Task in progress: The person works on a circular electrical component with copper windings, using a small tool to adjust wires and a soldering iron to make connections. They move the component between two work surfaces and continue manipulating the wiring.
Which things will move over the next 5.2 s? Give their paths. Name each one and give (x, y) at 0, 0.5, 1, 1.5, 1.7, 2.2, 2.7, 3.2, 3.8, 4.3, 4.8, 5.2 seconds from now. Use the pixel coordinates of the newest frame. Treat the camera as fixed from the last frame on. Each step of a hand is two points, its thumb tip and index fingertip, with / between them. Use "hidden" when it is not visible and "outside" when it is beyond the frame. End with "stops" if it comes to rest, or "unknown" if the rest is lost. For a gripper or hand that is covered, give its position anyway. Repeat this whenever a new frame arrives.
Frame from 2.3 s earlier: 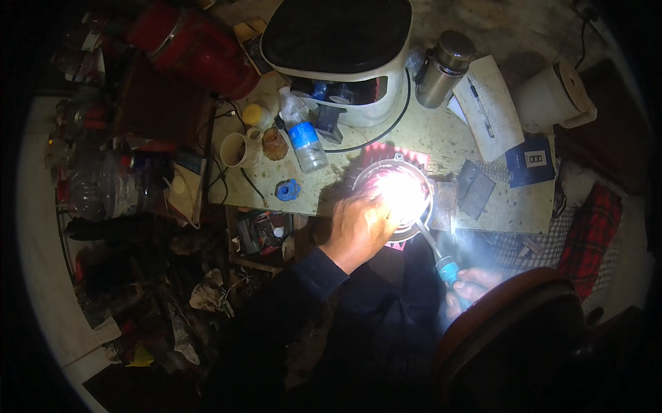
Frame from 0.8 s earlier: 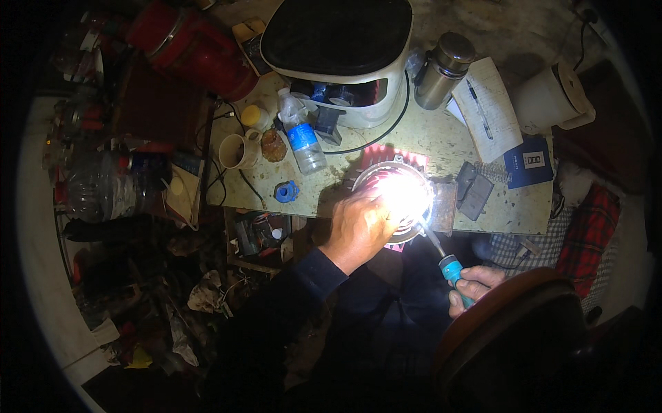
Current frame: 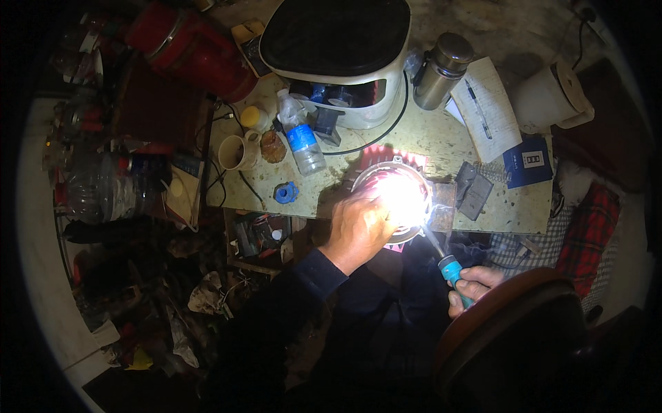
soldering iron with teal handle: (448, 265) (445, 267) (448, 267) (482, 264) (537, 235) (539, 220) (535, 217) (537, 213) (544, 196) (538, 177) (519, 175) (519, 180)
left hand: (394, 214)/(390, 206) (395, 217)/(390, 205) (393, 219)/(389, 204) (390, 216)/(389, 207) (390, 217)/(390, 206) (393, 225)/(395, 211) (395, 301)/(394, 293) (373, 295)/(372, 287) (362, 300)/(361, 290) (361, 301)/(360, 293) (354, 298)/(353, 291) (337, 243)/(344, 236)
right hand: (447, 295)/(457, 285) (444, 294)/(456, 287) (447, 294)/(459, 288) (492, 292)/(505, 277) (559, 259)/(554, 243) (566, 234)/(558, 226) (557, 232)/(549, 226) (547, 232)/(544, 226) (556, 202)/(553, 199) (551, 171)/(548, 172) (536, 175)/(529, 175) (481, 220)/(474, 220)

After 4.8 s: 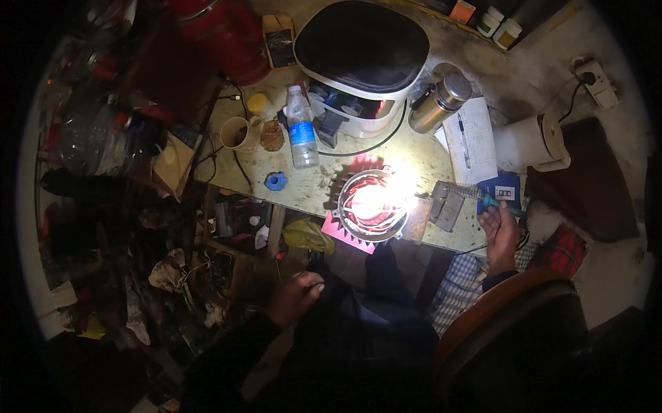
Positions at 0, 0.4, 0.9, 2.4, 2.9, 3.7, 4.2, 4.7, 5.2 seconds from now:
motor stator with copper windings: (373, 204) (373, 204) (376, 209) (389, 224) (341, 302) (229, 377) (223, 399) (219, 406) outside
left hand: (320, 288)/(320, 281) (314, 231)/(320, 228) (338, 185)/(342, 192) (339, 194)/(362, 192) (304, 282)/(309, 257) (217, 365)/(222, 362) (228, 394)/(225, 390) (224, 406)/(219, 399) outside
right hand: (504, 204)/(498, 203) (447, 235)/(441, 235) (433, 214)/(418, 214) (446, 212)/(442, 196) (419, 251)/(409, 224) (234, 335)/(244, 324) (190, 362)/(204, 351) (184, 380)/(193, 368) (204, 412)/(209, 403)

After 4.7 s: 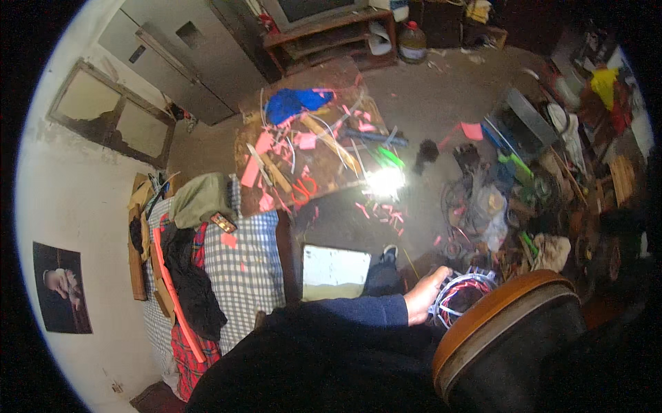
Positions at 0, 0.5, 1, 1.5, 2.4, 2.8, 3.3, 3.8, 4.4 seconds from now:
motor stator with copper windings: (461, 295) (405, 193) (328, 177) (304, 160) (299, 163) (287, 154) (292, 153) stops
left hand: (448, 269)/(459, 277) (377, 186)/(392, 188) (302, 180)/(316, 176) (288, 154)/(299, 156) (276, 145)/(287, 144) (276, 153)/(275, 145) (301, 160)/(303, 152) (297, 158)/(299, 152) (295, 160)/(295, 154)
right hand: (516, 314)/(504, 307) (459, 176)/(452, 183) (365, 152)/(363, 162) (341, 152)/(339, 157) (341, 178)/(349, 173) (340, 181)/(345, 168) (309, 160)/(308, 151) stops

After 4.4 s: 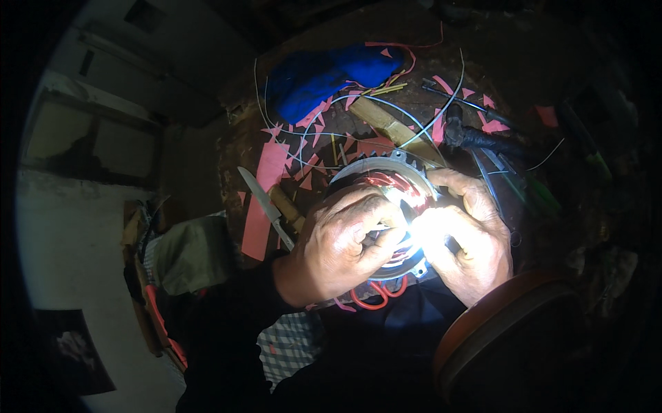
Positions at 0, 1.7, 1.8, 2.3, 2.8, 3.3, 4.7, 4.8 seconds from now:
motor stator with copper windings: (395, 210) (396, 220) (394, 216) (393, 217) (392, 221) (364, 224) stops
left hand: (394, 230)/(396, 218) (394, 223)/(401, 203) (389, 220)/(396, 201) (400, 219)/(408, 201) (390, 218)/(396, 194) (353, 229)/(357, 208) (323, 234)/(330, 217) (327, 223)/(339, 206)
right hand: (425, 232)/(425, 216) (425, 227)/(423, 201) (424, 223)/(422, 200) (420, 216)/(422, 197) (429, 214)/(424, 191) (393, 227)/(394, 207) (397, 264)/(388, 248) (392, 262)/(385, 245)

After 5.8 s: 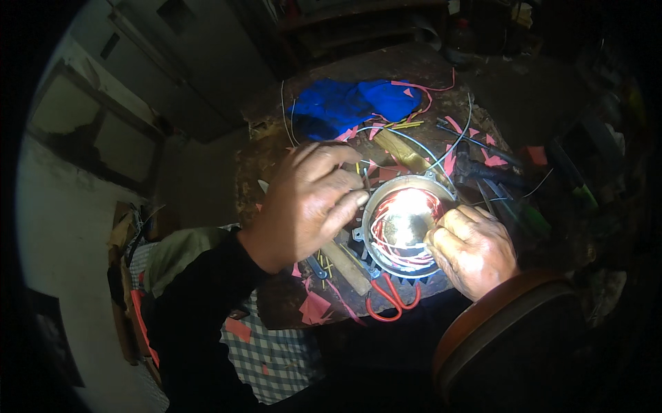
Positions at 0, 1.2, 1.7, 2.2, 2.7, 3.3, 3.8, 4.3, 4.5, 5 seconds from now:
left hand: (359, 199)/(356, 185) (389, 210)/(383, 185) (406, 295)/(424, 253) (419, 294)/(428, 260) (419, 292)/(426, 258) (365, 260)/(374, 228) (382, 234)/(387, 221) (390, 259)/(397, 251) (393, 258)/(394, 251) (410, 270)/(406, 256)
right hand: (436, 250)/(441, 247) (430, 281)/(433, 257) (467, 258)/(473, 226) (445, 276)/(447, 253) (459, 259)/(453, 237) (430, 263)/(432, 245) (424, 263)/(431, 246) (433, 268)/(437, 255) (439, 258)/(434, 248) (445, 256)/(439, 250)

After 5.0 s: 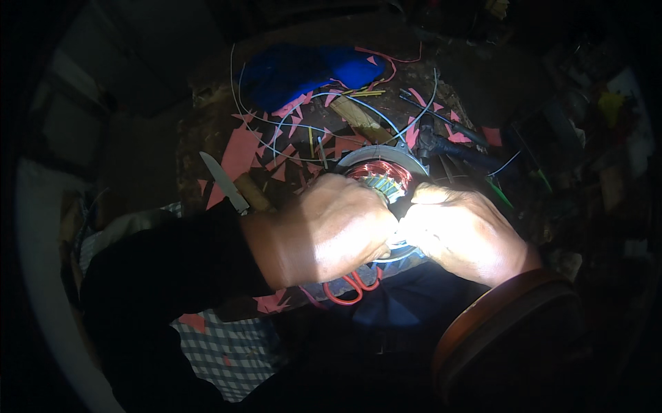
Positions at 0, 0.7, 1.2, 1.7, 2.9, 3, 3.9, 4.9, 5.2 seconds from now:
white insulating sleeve tube: (387, 120) (387, 120) (387, 120) (387, 120) (387, 120) (387, 120) (387, 120) (405, 170) (387, 138)
steel forceps with ring handles: (451, 181) (451, 181) (451, 181) (451, 181) (451, 181) (451, 181) (451, 181) (451, 181) (455, 204)
left hand: (376, 251)/(370, 235) (377, 242)/(370, 238) (373, 242)/(377, 234) (308, 170)/(297, 134) (289, 128)/(303, 126) (268, 114)/(285, 116) (145, 151)/(148, 121) (434, 266)/(442, 267) (438, 263)/(443, 257)
right hand: (417, 236)/(412, 230) (429, 236)/(424, 229) (423, 246)/(422, 225) (462, 231)/(459, 209) (423, 228)/(420, 206) (424, 228)/(422, 204) (515, 190)/(508, 181) (438, 289)/(442, 282) (463, 237)/(471, 222)

